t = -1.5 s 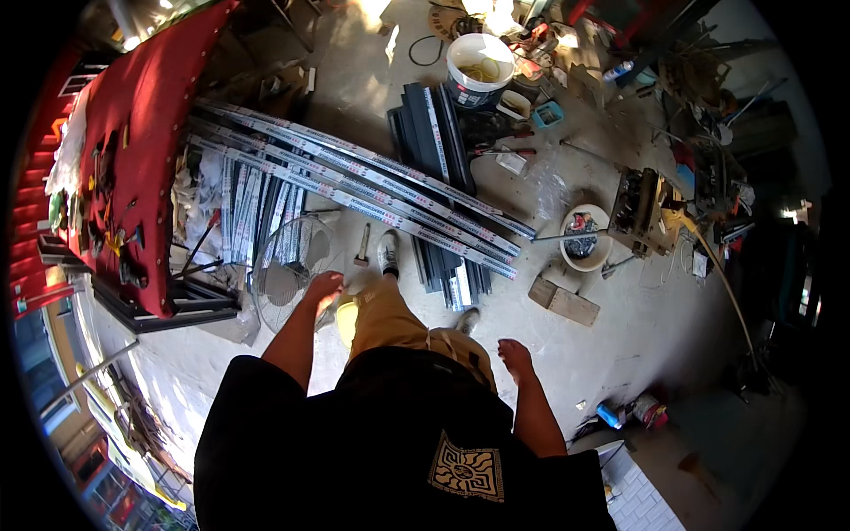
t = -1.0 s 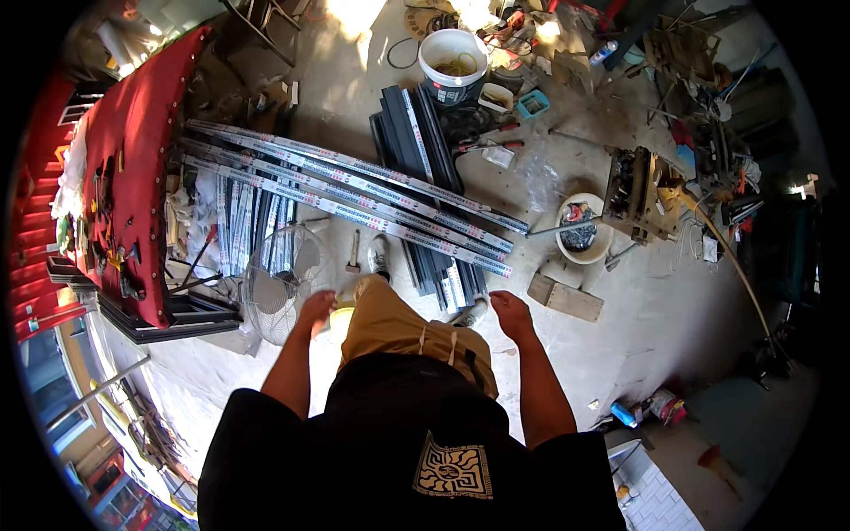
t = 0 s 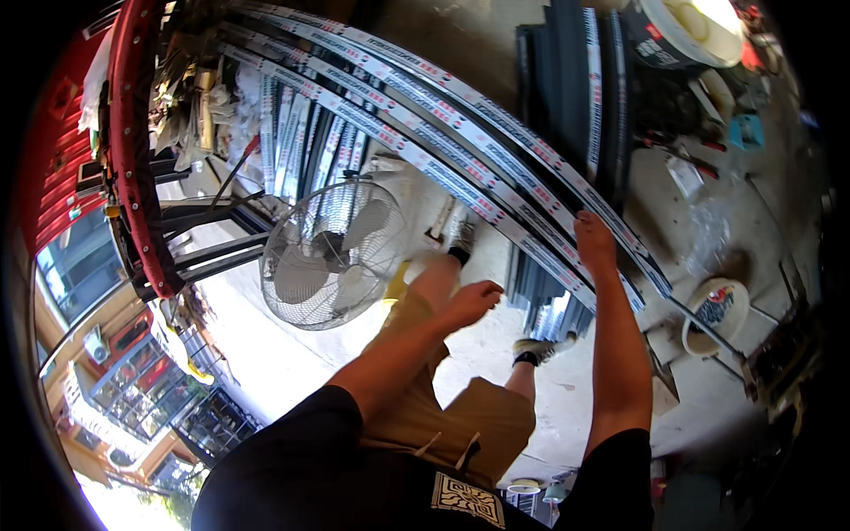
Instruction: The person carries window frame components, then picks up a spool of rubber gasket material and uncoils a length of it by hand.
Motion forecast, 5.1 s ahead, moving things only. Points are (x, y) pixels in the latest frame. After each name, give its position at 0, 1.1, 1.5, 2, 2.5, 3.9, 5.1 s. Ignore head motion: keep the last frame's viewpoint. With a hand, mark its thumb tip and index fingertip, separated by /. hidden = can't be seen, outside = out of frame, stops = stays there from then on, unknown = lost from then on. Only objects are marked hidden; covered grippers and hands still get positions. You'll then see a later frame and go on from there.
bundle of long dark window profiles with white printed film: (458, 146) (416, 132) (428, 154) (430, 173) (379, 224) outside outside
left hand: (498, 293)/(500, 292) (426, 200)/(440, 205) (441, 196)/(461, 191) (446, 210)/(465, 204) (455, 301)/(476, 289) outside outside
right hand: (579, 219)/(580, 212) (483, 165)/(502, 137) (488, 201)/(502, 179) (485, 224)/(494, 207) (473, 361)/(509, 291) outside outside

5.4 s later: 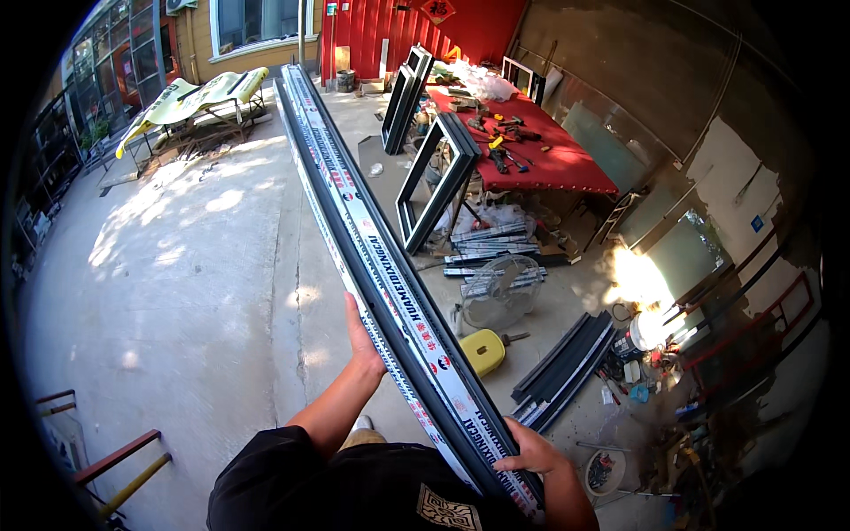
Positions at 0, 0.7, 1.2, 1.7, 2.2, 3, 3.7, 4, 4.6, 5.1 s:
bundle of long dark window profiles with white printed film: (405, 319) (326, 278) (327, 235) (343, 238) (363, 251) (391, 255) (403, 215) stops
left hand: (346, 291)/(392, 280) (265, 254)/(294, 240) (268, 209)/(293, 197) (293, 196)/(314, 188) (343, 181)/(369, 193) (389, 172)/(418, 184) (392, 183)/(425, 198) (389, 187)/(424, 205) stops
right hand: (495, 460)/(488, 417) (426, 353)/(414, 328) (413, 291)/(409, 269) (360, 255)/(389, 253) (366, 277)/(400, 282) (374, 307)/(415, 319) (378, 313)/(412, 318) (392, 324)/(415, 315) stops

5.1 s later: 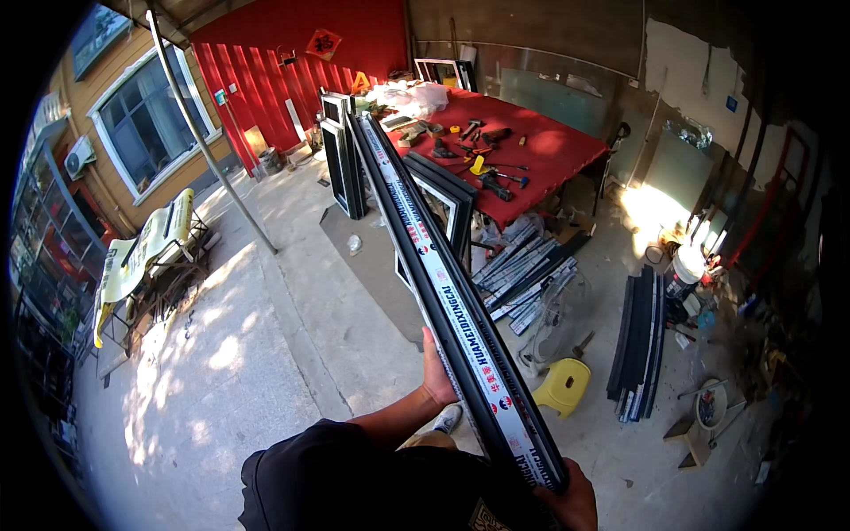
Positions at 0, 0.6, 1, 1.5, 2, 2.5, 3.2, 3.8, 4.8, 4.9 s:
bundle of long dark window profiles with white printed film: (478, 361) (478, 361) (478, 360) (477, 361) (475, 361) (474, 364) (477, 368) (477, 370) (465, 329) (471, 343)
right hand: (540, 491)/(557, 466) (538, 494)/(553, 467) (540, 493)/(555, 468) (541, 492)/(556, 466) (532, 491)/(552, 468) (530, 494)/(556, 466) (540, 497)/(550, 475) (538, 495)/(549, 478) (543, 474)/(553, 456) (550, 478)/(561, 461)

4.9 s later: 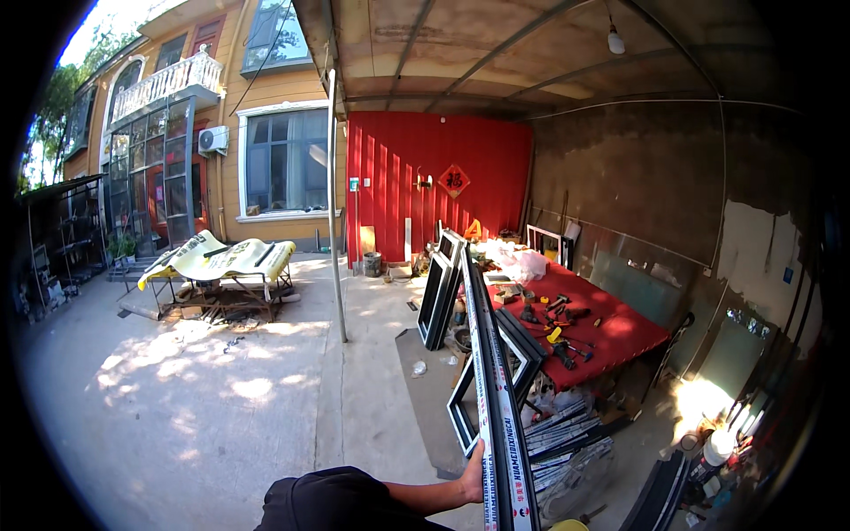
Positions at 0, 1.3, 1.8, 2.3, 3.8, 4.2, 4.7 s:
bundle of long dark window profiles with white printed film: (505, 454) outside outside outside outside (661, 524) (649, 491)
left hand: (481, 437)/(516, 450) (544, 459)/(570, 482) (586, 488)/(600, 517) (599, 525)/outside outside (626, 497)/(653, 509) (618, 466)/(643, 477)

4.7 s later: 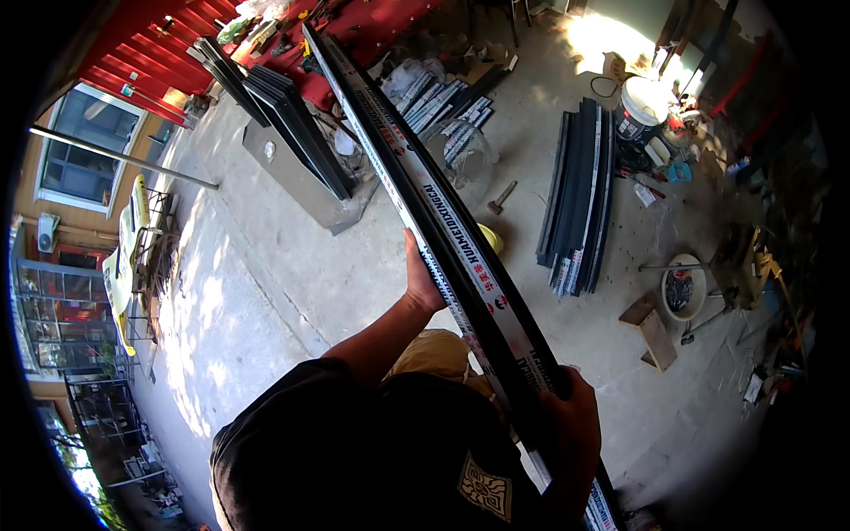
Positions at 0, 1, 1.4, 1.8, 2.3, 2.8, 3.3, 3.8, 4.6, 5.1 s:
bundle of long dark window profiles with white printed film: (467, 265) (496, 243) (468, 213) (471, 208) (456, 198) (443, 191) (407, 149) stops
left hand: (403, 226)/(466, 224) (455, 237)/(481, 231) (454, 240)/(478, 234) (463, 239)/(481, 233) (482, 233)/(485, 229) (463, 249)/(455, 248) (423, 411)/(424, 416) (336, 371)/(342, 368) (311, 352)/(319, 353) (252, 324)/(259, 326)
right hand: (545, 395)/(555, 374) (557, 327)/(560, 305) (542, 314)/(542, 295) (543, 310)/(542, 287) (532, 291)/(542, 268) (530, 277)/(546, 254) (540, 313)/(552, 301) (436, 286)/(446, 272) (336, 213)/(348, 207) (348, 224)/(364, 222)

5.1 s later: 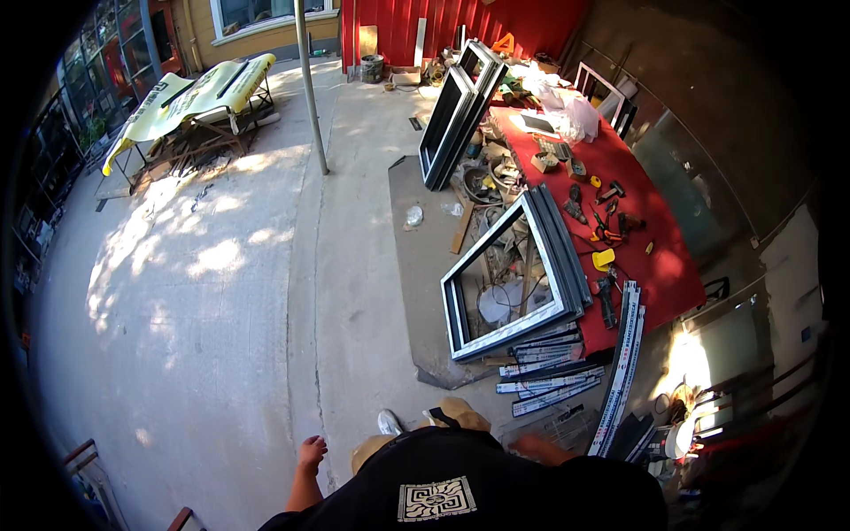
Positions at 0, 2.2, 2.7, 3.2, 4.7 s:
left hand: (321, 435)/(321, 434) (325, 171)/(325, 174) (335, 106)/(335, 111) (355, 92)/(355, 96) outside
right hand: (505, 445)/(513, 449) (414, 111)/(419, 116) (420, 128)/(419, 132) (417, 108)/(419, 110) outside

